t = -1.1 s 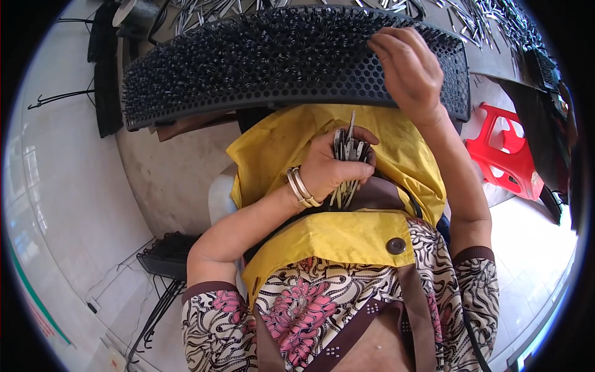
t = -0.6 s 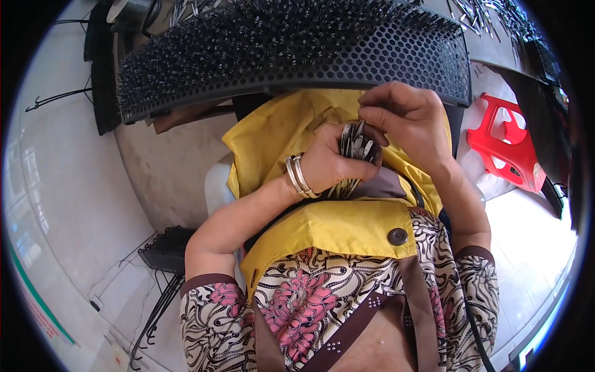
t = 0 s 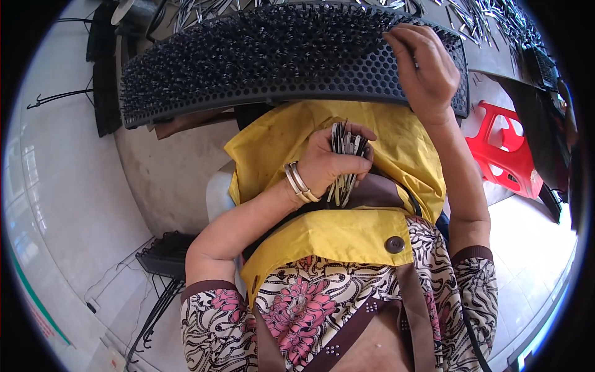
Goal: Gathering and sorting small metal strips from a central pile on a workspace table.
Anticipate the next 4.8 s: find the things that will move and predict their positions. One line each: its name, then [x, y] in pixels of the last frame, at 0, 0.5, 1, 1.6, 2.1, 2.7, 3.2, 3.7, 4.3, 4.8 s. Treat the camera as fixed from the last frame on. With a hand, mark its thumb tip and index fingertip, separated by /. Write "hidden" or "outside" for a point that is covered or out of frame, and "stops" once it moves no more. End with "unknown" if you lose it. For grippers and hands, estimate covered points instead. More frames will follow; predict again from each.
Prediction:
bundle of metal strips: [346, 163] [335, 143] [332, 117] [355, 144] [357, 150] [321, 123] [345, 116] [328, 127] [308, 141] [306, 140]
left hand: [369, 168]/[371, 140] [358, 142]/[358, 109] [356, 111]/[345, 80] [377, 146]/[369, 89] [368, 167]/[386, 144] [339, 117]/[343, 107] [364, 125]/[359, 99] [350, 132]/[347, 106] [327, 142]/[324, 130] [325, 139]/[321, 128]
right hand: [395, 35]/[401, 30] [381, 90]/[383, 78] [336, 154]/[330, 133] [344, 179]/[341, 168] [346, 184]/[345, 157] [353, 147]/[334, 152] [375, 97]/[337, 95] [368, 120]/[356, 111] [394, 40]/[395, 33] [359, 8]/outside

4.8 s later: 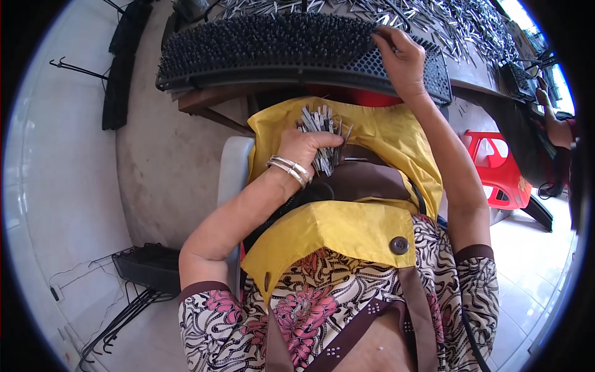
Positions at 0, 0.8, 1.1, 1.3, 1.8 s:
thin metal strip: [347, 137] [360, 119] hidden hidden hidden
right hand: [376, 36]/[379, 27] [366, 107]/[366, 97] [402, 43]/[403, 36] [390, 38]/[390, 32] [348, 111]/[347, 102]

